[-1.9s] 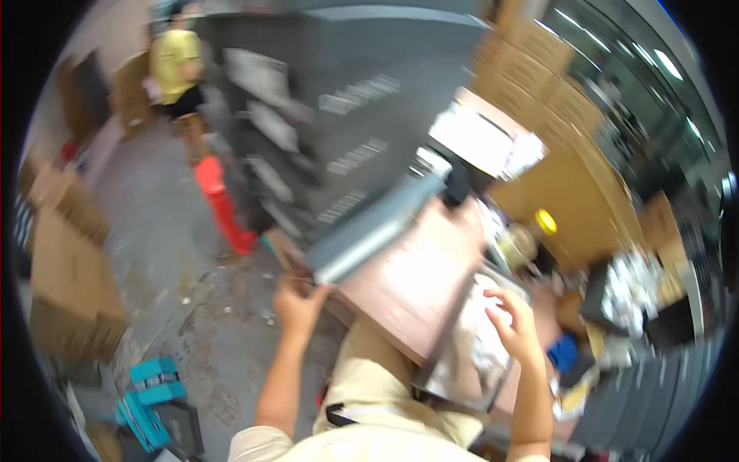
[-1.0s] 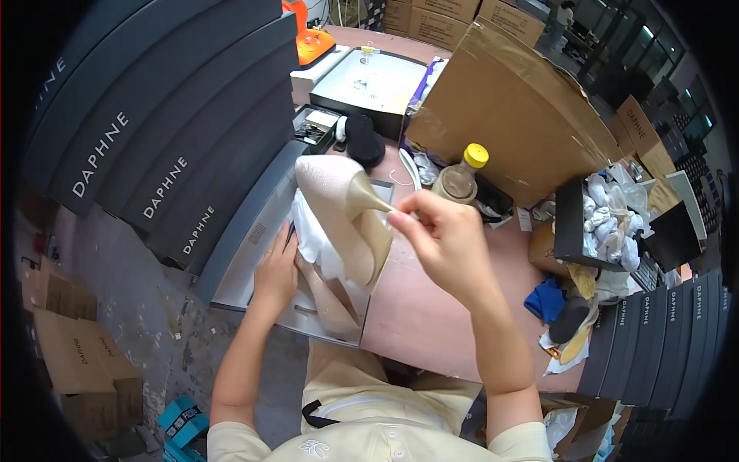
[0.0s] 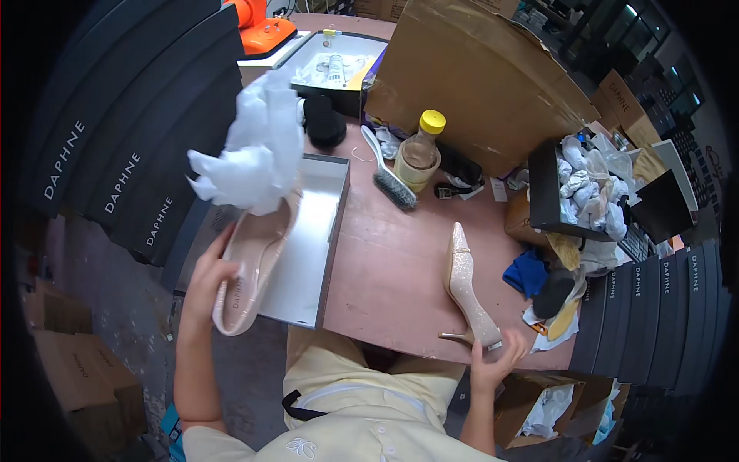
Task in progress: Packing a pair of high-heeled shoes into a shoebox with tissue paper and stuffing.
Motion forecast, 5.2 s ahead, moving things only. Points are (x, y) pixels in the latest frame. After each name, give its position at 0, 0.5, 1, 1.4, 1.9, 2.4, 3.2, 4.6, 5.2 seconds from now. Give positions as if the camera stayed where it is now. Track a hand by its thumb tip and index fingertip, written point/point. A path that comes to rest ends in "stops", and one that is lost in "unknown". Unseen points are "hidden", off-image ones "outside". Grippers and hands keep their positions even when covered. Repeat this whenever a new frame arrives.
glittery pink high-heeled shoe: (469, 291) (461, 286) (461, 286) (461, 286) (461, 286) (438, 277) (442, 270) (451, 309) (455, 314)
glittery pink high-heeled shoe: (254, 263) (242, 259) (224, 270) (293, 323) (403, 380) (401, 372) (383, 367) (357, 351) (358, 329)
white tissue paper sheet: (254, 148) (326, 205) (380, 227) (291, 230) stops
left hand: (232, 267)/(242, 230) (240, 265)/(230, 213) (203, 307)/(202, 258) (218, 355)/(284, 316) (334, 380)/(396, 367) (320, 383)/(382, 372) (310, 384)/(368, 369) (305, 363)/(356, 343) (341, 353)/(364, 329)
right hand: (480, 342)/(496, 338) (436, 324)/(476, 279) (366, 232)/(374, 199) (461, 278)/(486, 244) (475, 344)/(491, 331) (462, 337)/(499, 292) (460, 323)/(477, 292) (465, 352)/(481, 317) (491, 367)/(497, 330)

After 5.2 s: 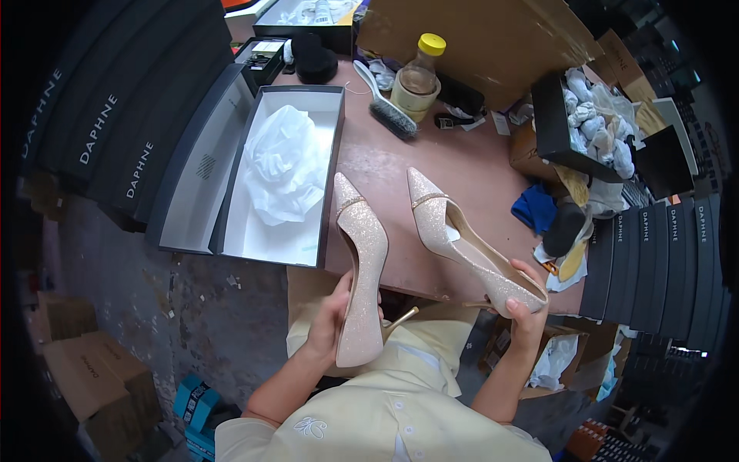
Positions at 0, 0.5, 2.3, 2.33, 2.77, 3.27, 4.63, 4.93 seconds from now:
glittery pink high-heeled shoe: (468, 245) (461, 241) (455, 236) (455, 237) (454, 238) (463, 239) (464, 245) (464, 245)
glittery pink high-heeled shoe: (361, 271) (378, 254) (385, 252) (385, 251) (383, 256) (392, 264) (392, 219) (403, 225)
left hand: (346, 295)/(369, 268) (370, 286)/(399, 272) (345, 264)/(408, 277) (344, 263)/(409, 275) (343, 262)/(411, 273) (341, 273)/(417, 294) (372, 213)/(415, 211) (379, 215)/(420, 214)
right hand: (511, 302)/(513, 264) (509, 277)/(474, 267) (491, 294)/(451, 287) (491, 294)/(451, 288) (490, 296)/(448, 291) (493, 296)/(454, 290) (539, 270)/(531, 273) (581, 237)/(582, 245)

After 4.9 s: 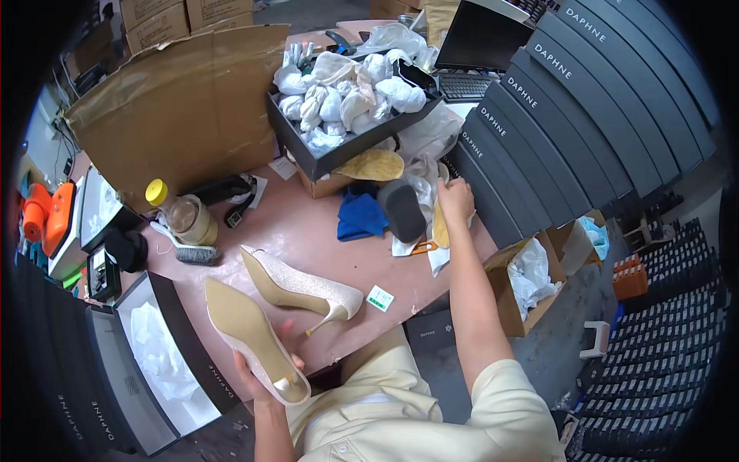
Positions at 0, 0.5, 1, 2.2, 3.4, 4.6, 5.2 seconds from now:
glittery pink high-heeled shoe: (254, 340) (253, 334) (249, 349) (275, 356) (284, 385) (287, 398) (285, 398)
white and yellow fleecy insole: (441, 219) (452, 240) (289, 335) (164, 153) (157, 204) (230, 350) (245, 369)
left hand: (230, 349)/(261, 318) (228, 368)/(273, 319) (209, 388)/(260, 339) (241, 377)/(276, 353) (255, 395)/(286, 389) (260, 409)/(292, 408) (254, 408)/(287, 401)
right hand: (442, 182)/(452, 186) (458, 207)/(452, 210) (298, 368)/(271, 345) (176, 178)/(181, 173) (165, 204)/(161, 190) (251, 370)/(248, 364) (265, 374)/(259, 366)

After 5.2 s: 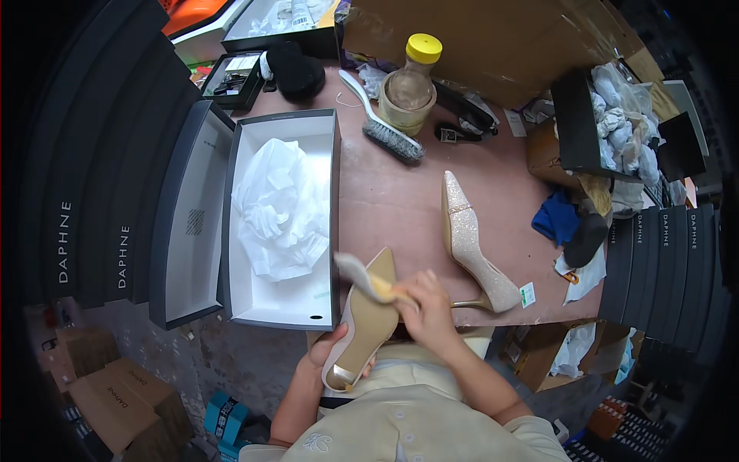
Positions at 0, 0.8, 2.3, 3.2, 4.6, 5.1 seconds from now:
glittery pink high-heeled shoe: (473, 248) (473, 248) (402, 301) (398, 299) (407, 269) (432, 232)
glittery pink high-heeled shoe: (364, 323) (282, 331) (298, 239) stops
white and yellow fleecy insole: (372, 282) (437, 269) (391, 227) (368, 284) (544, 214) (606, 234)
left hand: (336, 321)/(375, 332) (259, 388)/(284, 362) (397, 342)/(398, 314) (392, 339)/(393, 310) (402, 336)/(397, 294) (418, 311)/(406, 254)
right hand: (393, 301)/(392, 289) (459, 299)/(459, 287) (413, 256)/(409, 248) (408, 291)/(404, 281) (555, 248)/(560, 239) (473, 132)/(470, 100)

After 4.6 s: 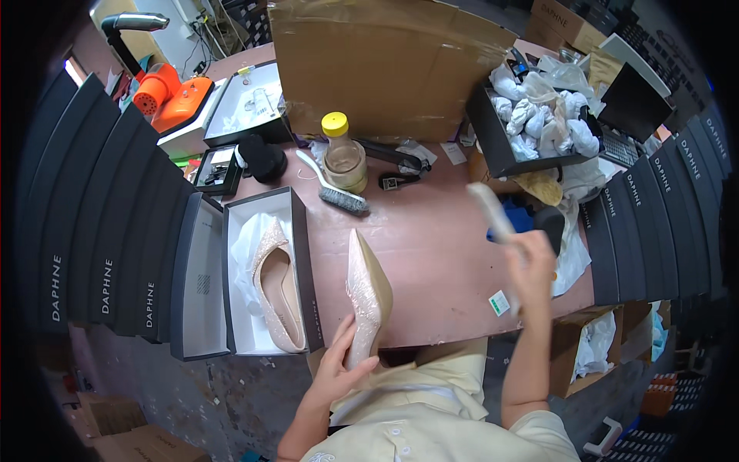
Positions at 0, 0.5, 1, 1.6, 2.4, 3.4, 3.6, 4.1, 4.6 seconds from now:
glittery pink high-heeled shoe: (366, 298) (386, 266) (403, 273) (424, 268) (420, 274) (435, 277) stops
glittery pink high-heeled shoe: (277, 289) (277, 289) (277, 289) (277, 289) (269, 287) (390, 290) stops
white tissue paper sheet: (249, 254) (249, 254) (249, 254) (249, 254) (249, 254) (249, 254) (249, 254) (240, 264) (283, 288)
white and yellow fleecy insole: (499, 225) (570, 222) (570, 222) (570, 222) (570, 222) (570, 222) (570, 222) (570, 222) hidden
black smartphone: (390, 155) (390, 155) (380, 144) (393, 140) stops
left hand: (376, 357)/(367, 322) (389, 334)/(370, 288) (428, 335)/(411, 305) (469, 326)/(455, 301) (258, 322)/(230, 288) (301, 316)/(288, 283) (271, 275)/(268, 239) (234, 275)/(232, 263) (301, 291)/(262, 267)
right hand: (505, 252)/(508, 242) (408, 174)/(396, 149) (406, 147)/(389, 132) (438, 166)/(439, 152) (438, 330)/(454, 317) (545, 294)/(553, 288) (545, 288)/(549, 281) (530, 288)/(528, 284) (499, 277)/(496, 272)

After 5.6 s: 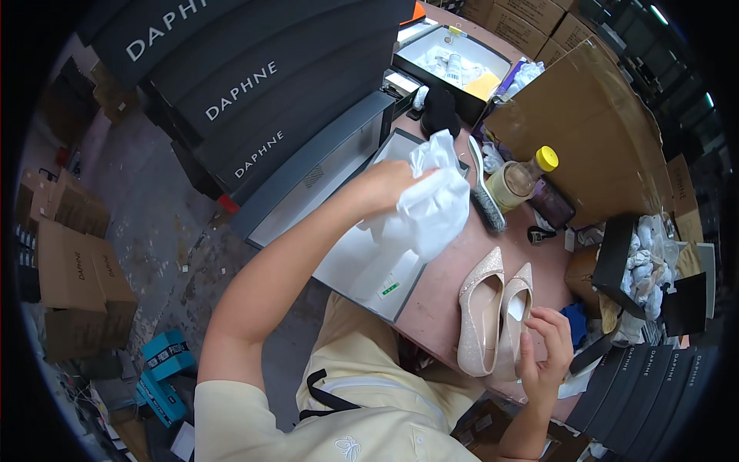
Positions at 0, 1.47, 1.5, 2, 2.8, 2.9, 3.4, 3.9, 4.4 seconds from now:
white tissue paper sheet: (427, 202) (419, 234) stops
bunch of crumpled white stuffing paper: (639, 268) (639, 268) (639, 268) (625, 241) (625, 245) (631, 243) (652, 244) (654, 241) (656, 237)
left hand: (438, 191)/(424, 187) (352, 212)/(367, 174) (365, 213)/(381, 175) (622, 232)/(632, 215) (624, 230)/(622, 231) (623, 232)/(620, 230) (623, 243)/(621, 241) (629, 243)/(628, 239) (647, 235)/(649, 234)
right hand: (527, 334)/(533, 323) (595, 270)/(605, 254) (615, 276)/(626, 262) (611, 262)/(633, 231) (621, 259)/(633, 248) (626, 256)/(636, 249) (654, 257)/(657, 256) (653, 255)/(657, 256) (655, 250)/(657, 250)

